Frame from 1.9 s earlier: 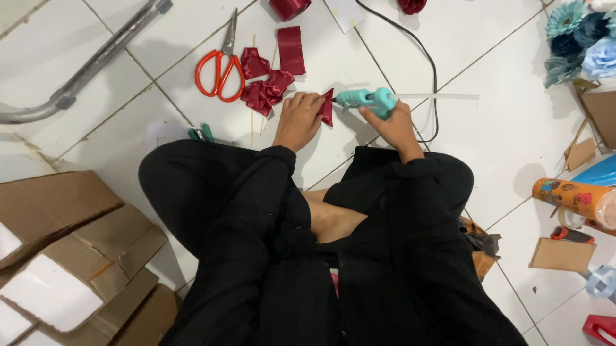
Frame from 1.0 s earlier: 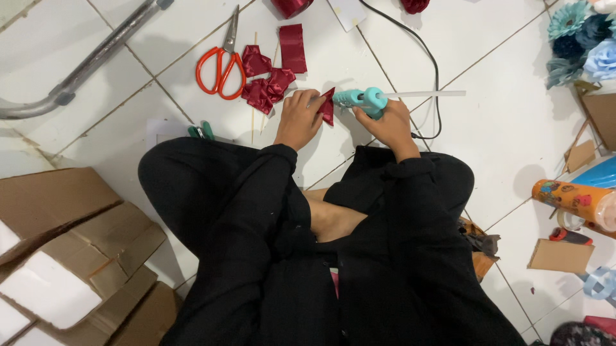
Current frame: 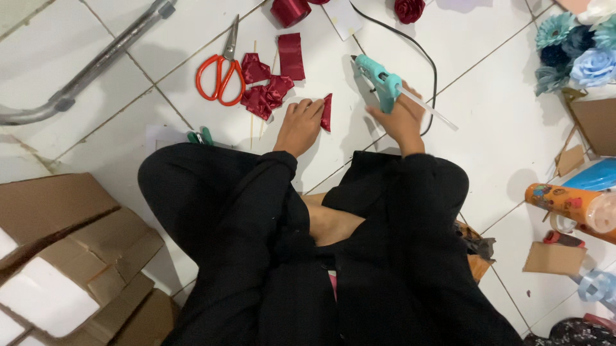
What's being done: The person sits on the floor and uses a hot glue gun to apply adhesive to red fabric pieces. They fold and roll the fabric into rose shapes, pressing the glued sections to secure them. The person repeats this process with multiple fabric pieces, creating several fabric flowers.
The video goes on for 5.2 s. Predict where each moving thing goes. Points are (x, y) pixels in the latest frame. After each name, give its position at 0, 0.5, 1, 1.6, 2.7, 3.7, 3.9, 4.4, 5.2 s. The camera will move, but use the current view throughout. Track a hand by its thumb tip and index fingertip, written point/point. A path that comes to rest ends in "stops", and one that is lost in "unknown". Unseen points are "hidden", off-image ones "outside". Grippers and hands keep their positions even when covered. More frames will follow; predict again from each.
teal hot glue gun: (380, 79) (380, 79) (380, 79) (380, 79) (372, 87) (356, 110) (356, 110) (355, 110) (378, 78)
right hand: (364, 107)/(393, 83) (326, 98)/(327, 96) (326, 99)/(329, 98) (326, 108)/(325, 106) (353, 105)/(365, 97) (346, 121)/(361, 122) (347, 121)/(362, 121) (347, 121)/(361, 121) (347, 130)/(354, 124)

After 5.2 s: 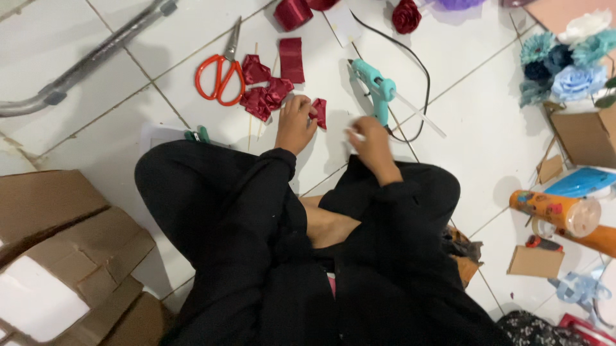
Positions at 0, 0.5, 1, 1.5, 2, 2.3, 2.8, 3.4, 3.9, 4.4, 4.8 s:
red satin ribbon piece: (320, 112) (318, 108) (319, 105) (319, 112) (328, 121) (303, 121) (324, 142) (338, 126) (363, 131) (351, 137) (336, 131)
left hand: (315, 120)/(312, 116) (314, 120)/(312, 114) (313, 117)/(313, 108) (315, 121)/(316, 108) (322, 132)/(311, 107) (302, 125)/(291, 111) (317, 149)/(309, 127) (330, 133)/(319, 111) (356, 136)/(344, 118) (352, 149)/(336, 123) (334, 140)/(326, 119)
right hand: (345, 133)/(352, 127) (321, 122)/(324, 119) (319, 116)/(326, 113) (318, 117)/(319, 99) (338, 132)/(335, 132) (339, 145)/(338, 158) (341, 161)/(339, 142) (367, 132)/(386, 127) (371, 135)/(371, 134) (356, 134)/(357, 135) (344, 127)/(339, 129)

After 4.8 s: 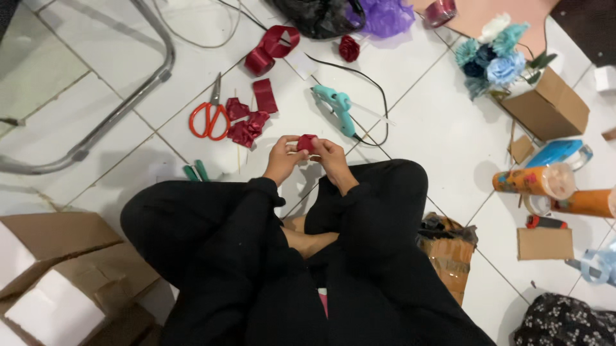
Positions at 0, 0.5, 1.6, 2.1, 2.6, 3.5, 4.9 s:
teal hot glue gun: (336, 104) (336, 104) (336, 104) (336, 104) (336, 104) (333, 113) (323, 109)
red satin ribbon piece: (307, 144) (241, 122) hidden hidden hidden hidden hidden
red satin ribbon piece: (265, 96) (265, 96) (265, 96) (288, 99) (299, 129) stops
left hand: (307, 152)/(298, 137) (238, 127)/(236, 120) (256, 118)/(253, 119) (261, 126)/(258, 128) (292, 140)/(299, 130) stops
right hand: (311, 138)/(310, 142) (307, 143)/(309, 146) (270, 111)/(268, 106) (287, 110)/(293, 108) (336, 134)/(339, 133) (323, 114)/(329, 125) (309, 111)/(333, 125)

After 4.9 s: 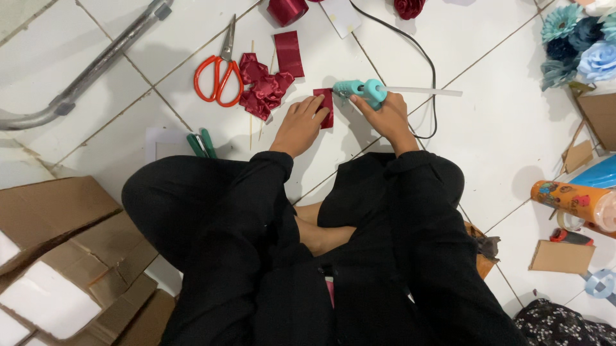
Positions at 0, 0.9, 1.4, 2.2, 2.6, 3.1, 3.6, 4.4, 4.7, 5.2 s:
teal hot glue gun: (362, 90) (385, 73) (386, 77) (386, 77) (386, 77) (386, 77) (386, 77) (370, 101) (364, 112) (363, 112)
left hand: (317, 124)/(326, 111) (316, 125)/(324, 111) (317, 125)/(319, 111) (320, 127)/(314, 118) (320, 127)/(312, 122) (321, 126)/(324, 101) (320, 125)/(322, 103) (317, 121)/(324, 111) stops
right hand: (346, 95)/(372, 115) (373, 80)/(383, 89) (343, 108)/(346, 97) (330, 102)/(328, 101) (329, 105)/(326, 102) (332, 108)/(327, 104) (357, 118)/(356, 111) (357, 116)/(366, 112) (354, 120)/(368, 123) (353, 121)/(373, 130)

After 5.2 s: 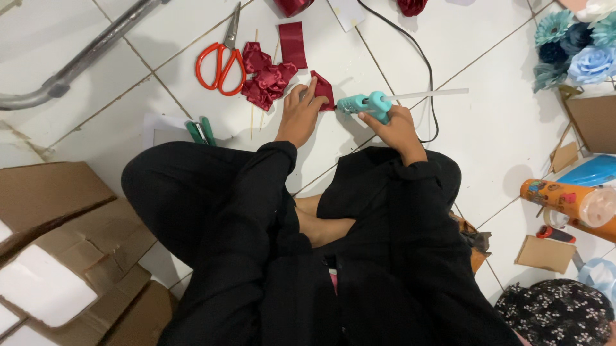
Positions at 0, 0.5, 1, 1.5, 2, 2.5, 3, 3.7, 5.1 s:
teal hot glue gun: (366, 104) (365, 104) (374, 99) (386, 76) stops
left hand: (315, 109)/(324, 104) (314, 110)/(324, 104) (317, 109)/(324, 104) (317, 108)/(321, 97) (318, 108)/(321, 90) (317, 109)/(316, 83) (316, 111)/(316, 84) (317, 111)/(321, 101) (317, 111)/(326, 99)
right hand: (356, 113)/(375, 123) (355, 112)/(376, 123) (358, 111)/(373, 118) (383, 115)/(399, 105) (343, 116)/(340, 100) (328, 105)/(327, 102) (327, 101)/(327, 99) (328, 102)/(329, 98) (334, 110)/(338, 89)

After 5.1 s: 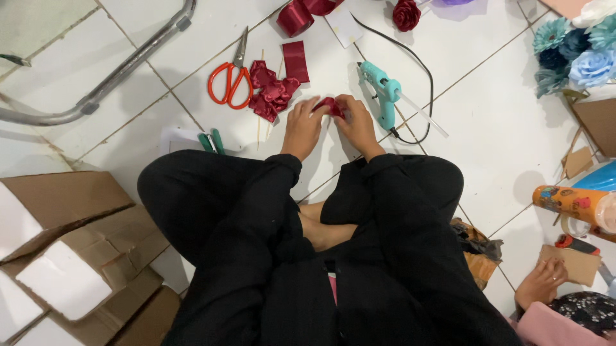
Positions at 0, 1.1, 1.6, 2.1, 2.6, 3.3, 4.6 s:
teal hot glue gun: (382, 87) (381, 85) (363, 98) (351, 99) (350, 99) (374, 86) (376, 90)
red satin ribbon piece: (330, 106) (333, 106) (322, 107) (321, 108) (321, 108) (324, 112) (327, 121)
left hand: (318, 121)/(327, 110) (315, 113)/(327, 106) (318, 116)/(316, 102) (318, 117)/(315, 102) (318, 116)/(315, 102) (320, 120)/(319, 105) (318, 123)/(322, 115)
right hand: (334, 119)/(337, 100) (360, 97)/(389, 88) (345, 105)/(350, 117) (335, 107)/(349, 124) (334, 107)/(350, 125) (358, 90)/(377, 91) (328, 108)/(330, 105)

